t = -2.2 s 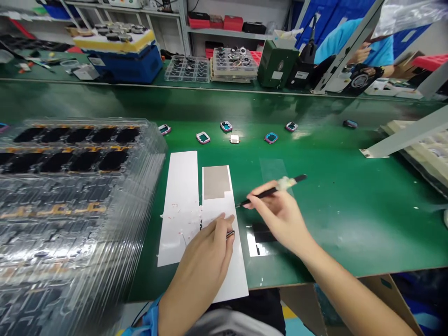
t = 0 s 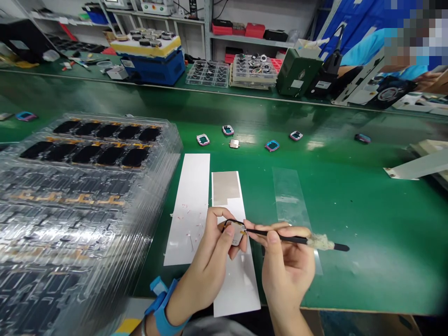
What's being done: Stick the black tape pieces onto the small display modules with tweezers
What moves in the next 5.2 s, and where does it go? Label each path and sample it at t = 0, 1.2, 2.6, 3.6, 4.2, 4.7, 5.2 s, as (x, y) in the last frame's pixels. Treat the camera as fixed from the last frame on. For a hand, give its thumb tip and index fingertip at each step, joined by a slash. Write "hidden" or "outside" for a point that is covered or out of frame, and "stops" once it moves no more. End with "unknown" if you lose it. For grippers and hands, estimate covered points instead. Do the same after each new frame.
black tweezers with taped grip: (297, 240) (289, 232) (312, 265) (313, 266) (323, 266) (333, 283) (318, 283)
small display module: (234, 232) (233, 231) (256, 258) (257, 254) (258, 256) (251, 252) (247, 242)
small black tape piece: hidden hidden (269, 264) (269, 264) (271, 260) (264, 261) (255, 247)
left hand: (229, 220)/(236, 225) (234, 222)/(233, 228) (260, 260)/(258, 265) (261, 258)/(265, 263) (261, 259)/(265, 264) (253, 253)/(264, 255) (245, 244)/(261, 221)
right hand: (271, 230)/(277, 234) (270, 227)/(274, 228) (288, 263)/(291, 260) (287, 264)/(289, 260) (300, 262)/(304, 262) (300, 266)/(309, 275) (287, 261)/(300, 272)

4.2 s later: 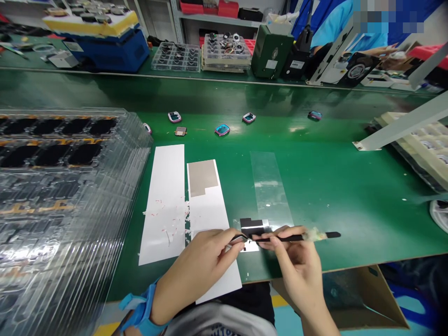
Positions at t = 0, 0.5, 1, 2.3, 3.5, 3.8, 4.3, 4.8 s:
black tweezers with taped grip: (295, 238) (298, 252) (283, 254) (280, 250) (282, 246) (283, 246) (284, 249) (282, 250)
small display module: (237, 239) (229, 238) (220, 228) (220, 223) stops
small black tape piece: (249, 241) (235, 243) (225, 230) (225, 228) hidden hidden hidden hidden
left hand: (239, 241)/(245, 246) (231, 237)/(243, 237) (222, 229)/(236, 205) (223, 230)/(235, 203) stops
right hand: (275, 238)/(280, 237) (270, 241)/(277, 248) (257, 239)/(267, 247) (255, 237)/(265, 242) (254, 233)/(264, 239) (255, 233)/(264, 238) (255, 236)/(266, 240) (252, 238)/(262, 243)

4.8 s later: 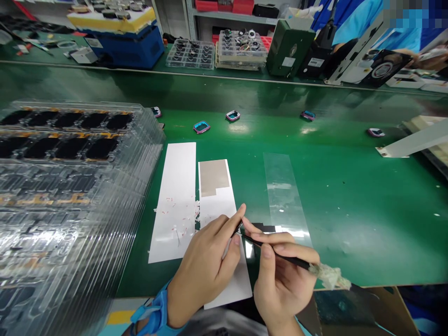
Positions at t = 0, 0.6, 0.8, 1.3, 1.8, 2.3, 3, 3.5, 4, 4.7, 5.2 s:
black tweezers with taped grip: (304, 264) (319, 244) (261, 245) (273, 122) (292, 169) (249, 285) (212, 254) (227, 215) (234, 215) (229, 214) (232, 224)
small display module: (237, 230) (233, 231) (223, 233) (262, 126) (210, 121) stops
small display module: hidden outside outside outside outside (181, 282) (194, 224) (181, 220) (191, 228) stops
left hand: (234, 236)/(247, 205) (232, 232)/(246, 205) (225, 230)/(234, 195) unknown
right hand: (268, 246)/(281, 254) (286, 235)/(279, 235) (235, 231)/(238, 232) (268, 125)/(274, 127) (274, 169)/(278, 170) (207, 248)/(203, 240) (210, 219)/(199, 217) (218, 213)/(213, 217) (199, 223)/(202, 234) (196, 221)/(201, 233) (199, 221)/(203, 230)

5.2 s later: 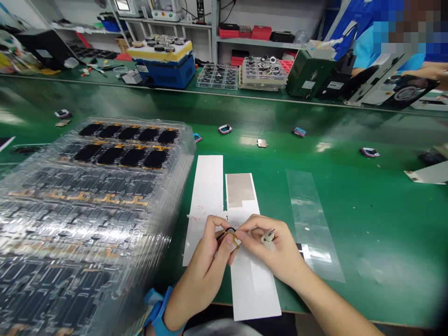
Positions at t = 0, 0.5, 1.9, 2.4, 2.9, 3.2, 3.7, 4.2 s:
black tweezers with taped grip: (267, 238) (267, 237) (287, 190) (293, 203) (282, 217) (286, 221) (295, 228) (318, 235)
small display module: (227, 236) (228, 236) (247, 228) (231, 225) (242, 244) (243, 247) (241, 243) (239, 240)
gray adhesive patch: (237, 204) (237, 204) (248, 199) (255, 222) (255, 234) (258, 236) (259, 235) (265, 238)
left hand: (227, 231)/(228, 236) (233, 233)/(230, 235) (243, 229)/(252, 222) (237, 227)/(242, 222) (247, 246)/(256, 243) (247, 249)/(253, 247) (247, 246)/(254, 242) (248, 242)/(252, 239)
right hand: (237, 232)/(238, 241) (236, 234)/(242, 244) (266, 190)/(271, 193) (272, 209)/(278, 209) (266, 225)/(272, 224) (269, 226)/(274, 229) (276, 232)/(278, 230) (295, 235)/(300, 236)

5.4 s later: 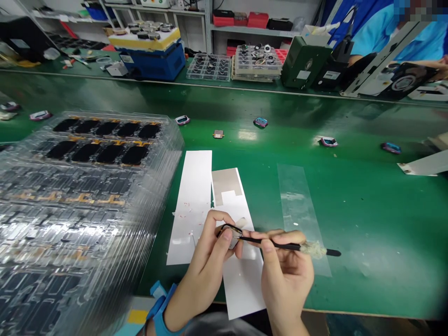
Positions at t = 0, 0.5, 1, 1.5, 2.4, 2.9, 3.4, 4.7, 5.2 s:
black tweezers with taped grip: (290, 246) (290, 246) (291, 252) (347, 259) (324, 271) (320, 266) (327, 266) (312, 276) (315, 270)
small display module: (230, 234) (230, 234) (229, 232) (235, 233) (263, 260) (271, 285) (274, 286) (240, 235) (240, 235)
small black tape piece: hidden hidden hidden hidden (275, 263) (275, 263) (275, 262) (243, 239) (245, 236)
left hand: (229, 224)/(236, 232) (228, 224)/(235, 233) (238, 224)/(232, 230) (236, 229)/(237, 235) (264, 265)/(268, 268) (261, 285)/(273, 293) (263, 283)/(272, 289) (241, 238)/(252, 205) (243, 234)/(252, 204)
right hand: (264, 237)/(272, 243) (264, 237)/(271, 242) (264, 240)/(272, 247) (310, 249)/(317, 251) (296, 267)/(300, 265) (293, 262)/(295, 260) (302, 260)/(306, 261) (283, 254)/(296, 265) (283, 250)/(293, 259)

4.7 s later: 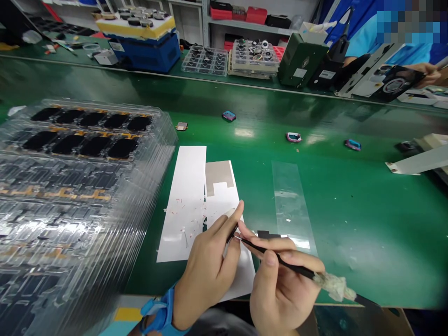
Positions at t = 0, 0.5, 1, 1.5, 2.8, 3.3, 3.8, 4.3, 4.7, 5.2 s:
black tweezers with taped grip: (302, 271) (305, 265) (303, 264) (303, 263) (302, 264) (299, 261) (301, 261) (322, 228) (323, 266) (313, 269)
small display module: (232, 231) (233, 231) (233, 230) (233, 229) (233, 229) (233, 229) (231, 231) (207, 231) (213, 235) (216, 230)
left hand: (233, 234)/(246, 201) (236, 230)/(245, 200) (234, 233)/(244, 202) (235, 232)/(244, 202) (232, 234)/(244, 202) (233, 236)/(243, 202) (232, 235)/(243, 202) (211, 238)/(226, 208) (219, 233)/(237, 213) (221, 229)/(237, 202)
right hand: (275, 249)/(287, 260) (275, 245)/(284, 254) (271, 243)/(281, 251) (271, 243)/(283, 250) (269, 244)/(281, 251) (268, 243)/(276, 251) (279, 247)/(285, 252) (281, 224)/(250, 231) (252, 247)/(259, 262) (243, 242)/(244, 253)

